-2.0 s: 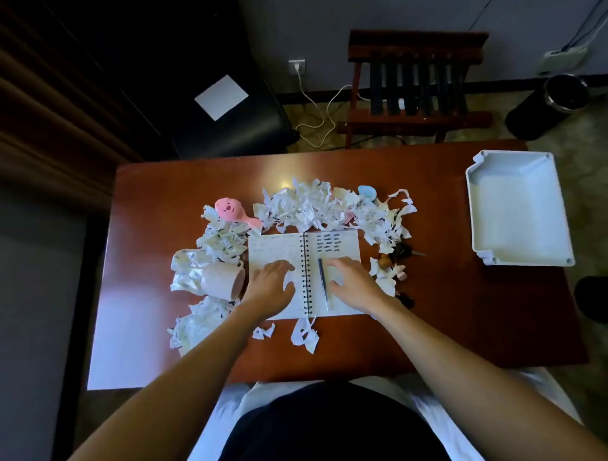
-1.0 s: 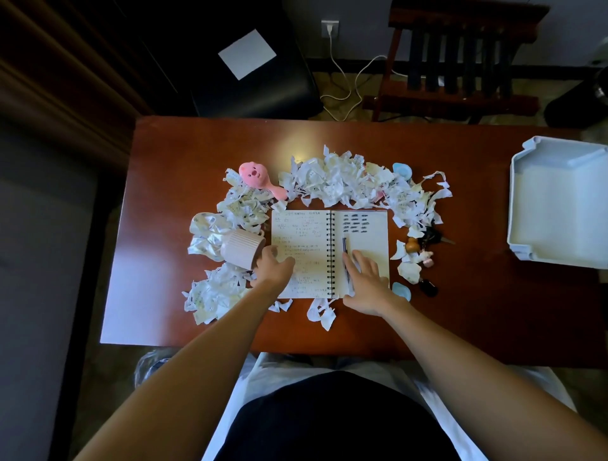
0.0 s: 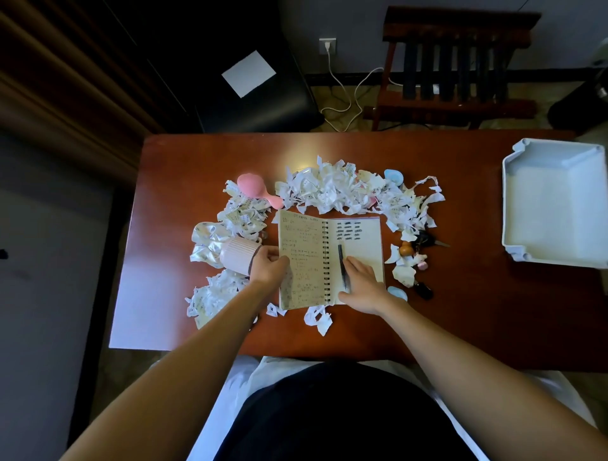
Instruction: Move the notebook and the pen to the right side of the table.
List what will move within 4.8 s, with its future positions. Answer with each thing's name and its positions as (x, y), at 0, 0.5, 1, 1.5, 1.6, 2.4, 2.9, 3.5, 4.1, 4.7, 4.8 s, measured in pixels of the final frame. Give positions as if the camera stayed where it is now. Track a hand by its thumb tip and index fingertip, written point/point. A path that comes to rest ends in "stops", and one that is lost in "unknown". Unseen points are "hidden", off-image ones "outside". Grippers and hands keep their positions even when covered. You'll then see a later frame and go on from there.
spiral notebook: (329, 260) (345, 260) (365, 260) (348, 260) (345, 259) (337, 260) (336, 261) (336, 267) stops
left hand: (283, 259)/(282, 255) (318, 254)/(311, 250) (363, 254)/(346, 248) (329, 282)/(323, 275) (325, 291)/(321, 285) (317, 325)/(319, 310) (311, 335)/(311, 308) (296, 322)/(295, 306) (319, 280)/(312, 272) (331, 271)/(314, 262) (329, 273)/(314, 264)
right hand: (339, 294)/(338, 262) (364, 261)/(355, 249) (371, 240)/(357, 245) (370, 260)/(364, 248) (368, 259)/(362, 246) (366, 260)/(357, 250) (363, 260)/(354, 250) (364, 265)/(356, 253) (363, 270)/(357, 255) (354, 272)/(355, 256) (355, 272)/(356, 256)

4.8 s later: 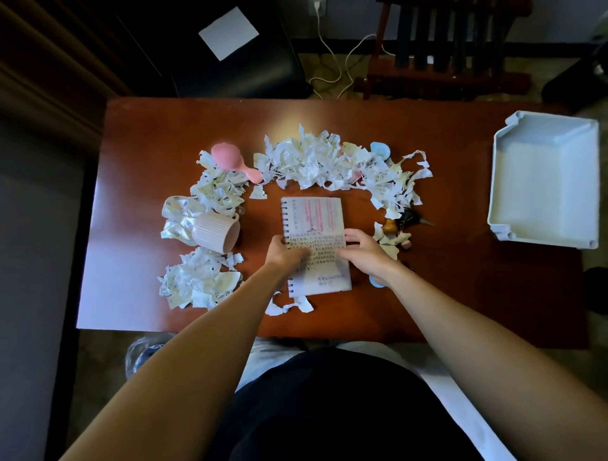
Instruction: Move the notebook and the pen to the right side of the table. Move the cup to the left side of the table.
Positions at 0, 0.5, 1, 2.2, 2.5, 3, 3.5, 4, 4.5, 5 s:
spiral notebook: (316, 246) (318, 236) (403, 259) (497, 295) (499, 292) (504, 290) (509, 287) stops
left hand: (309, 252)/(293, 242) (310, 243)/(298, 231) (394, 247)/(389, 244) (526, 286)/(515, 286) (526, 290)/(516, 289) (512, 291)/(499, 265) (411, 264)/(404, 239) (295, 257)/(295, 231) (213, 259)/(221, 230) (201, 248)/(228, 213)
right hand: (335, 250)/(337, 235) (346, 239)/(351, 222) (442, 274)/(455, 258) (554, 313)/(559, 297) (555, 306)/(563, 290) (553, 302)/(563, 286) (453, 262)/(452, 246) (348, 244)/(343, 228) (265, 244)/(260, 227) (254, 245)/(252, 229)

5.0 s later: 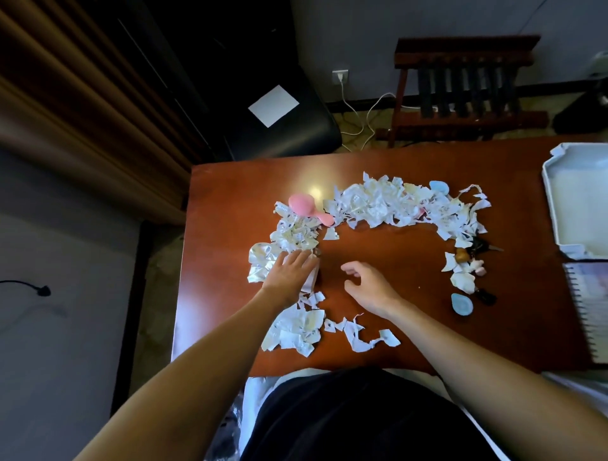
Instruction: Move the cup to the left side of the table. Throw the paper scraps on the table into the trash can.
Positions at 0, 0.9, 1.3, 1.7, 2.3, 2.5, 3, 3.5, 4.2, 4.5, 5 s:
pale pink ribbed cup: (303, 272) (291, 265) (253, 260) (220, 262) (206, 269) stops
bunch of white paper scraps: (295, 327) (295, 327) (295, 327) (295, 327) (295, 327) (295, 327) (295, 327) (295, 327) (291, 318) (290, 317) (287, 312)
left hand: (293, 287)/(316, 253) (291, 285)/(277, 246) (256, 278)/(230, 249) (225, 270)/(200, 253) (211, 277)/(187, 262) (213, 281)/(186, 262) (220, 285)/(180, 262) (249, 299)/(212, 279) (306, 307)/(276, 290) (304, 310)/(277, 289) (295, 301)/(277, 283)
right hand: (347, 280)/(341, 265) (313, 263)/(305, 248) (259, 260)/(250, 244) (228, 267)/(208, 254) (211, 271)/(195, 258) (212, 272)/(194, 258) (225, 273)/(222, 250) (274, 274)/(263, 255) (295, 263)/(276, 239) (301, 263)/(284, 239) (314, 271)/(298, 259)

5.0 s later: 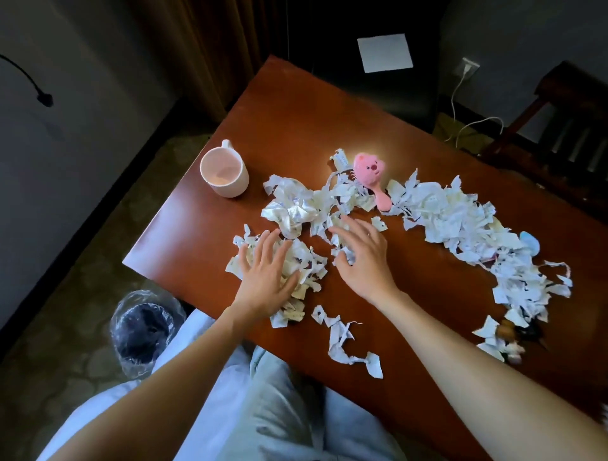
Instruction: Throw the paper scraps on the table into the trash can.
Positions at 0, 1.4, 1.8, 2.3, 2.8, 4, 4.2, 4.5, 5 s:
bunch of white paper scraps: (280, 274) (285, 278) (290, 274) (298, 271) (301, 276) (101, 342) (64, 357) (35, 371) (42, 373)
left hand: (300, 269)/(291, 239) (277, 290)/(277, 259) (267, 283)/(268, 268) (271, 269)/(270, 259) (261, 265)/(264, 256) (58, 341)/(51, 333) (29, 358)/(22, 351) (7, 377)/(4, 374) (25, 383)/(24, 382)
right hand: (341, 251)/(331, 227) (301, 294)/(306, 265) (316, 286)/(314, 279) (339, 280)/(339, 264) (351, 288)/(351, 270) (141, 333)/(133, 327) (101, 351)/(92, 345) (72, 361)/(60, 362) (66, 366)/(58, 365)

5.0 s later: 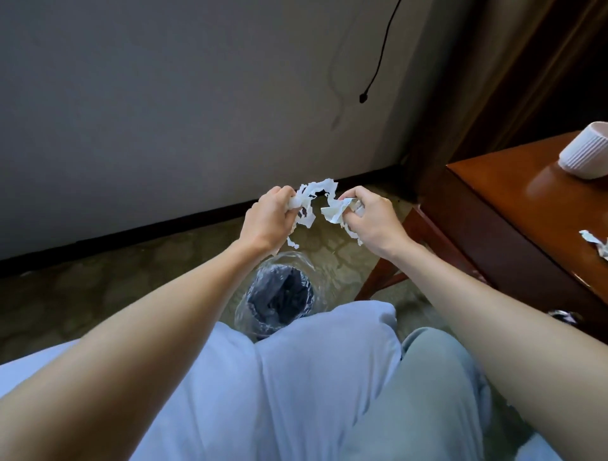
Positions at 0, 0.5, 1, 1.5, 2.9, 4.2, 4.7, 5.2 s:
bunch of white paper scraps: (320, 202) (285, 247) (274, 264) (272, 277) (285, 293) hidden hidden hidden
left hand: (295, 202)/(289, 203) (273, 249)/(268, 251) (265, 265)/(265, 270) (266, 276)/(264, 278) (281, 287)/(276, 277) (500, 294)/(504, 275) outside outside
right hand: (343, 210)/(339, 204) (299, 252)/(295, 246) (287, 268)/(283, 263) (284, 281)/(281, 278) (305, 280)/(297, 269) (588, 334)/(575, 298) outside outside

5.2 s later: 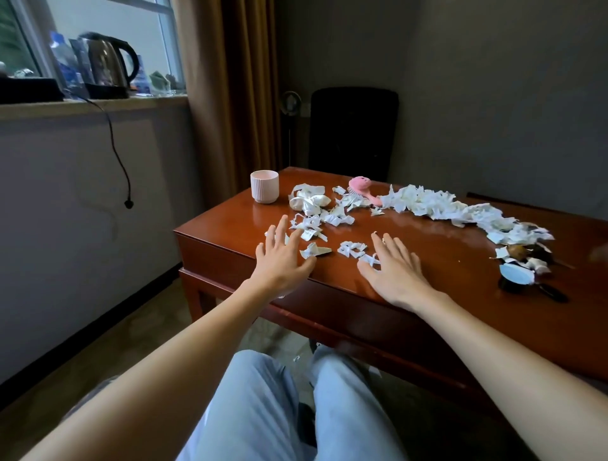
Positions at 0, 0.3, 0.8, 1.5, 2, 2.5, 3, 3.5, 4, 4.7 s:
loose white paper scraps: (331, 239) (331, 234) (327, 223) (325, 214) (333, 214) (338, 217) (340, 215) (338, 217) (337, 214) (333, 219)
left hand: (314, 255)/(302, 227) (318, 244)/(306, 219) (324, 231)/(313, 208) (322, 223)/(321, 213) (324, 221)/(321, 208) (330, 229)/(334, 212) (328, 227)/(330, 214) (330, 225)/(323, 224) (321, 221)/(314, 223) (317, 221)/(318, 213)
right hand: (361, 259)/(375, 233) (351, 250)/(366, 225) (339, 234)/(347, 213) (332, 214)/(332, 208) (346, 205)/(339, 206) (347, 210)/(347, 200) (356, 206)/(351, 202) (351, 211)/(351, 215) (344, 217)/(348, 193) (347, 219)/(348, 210)

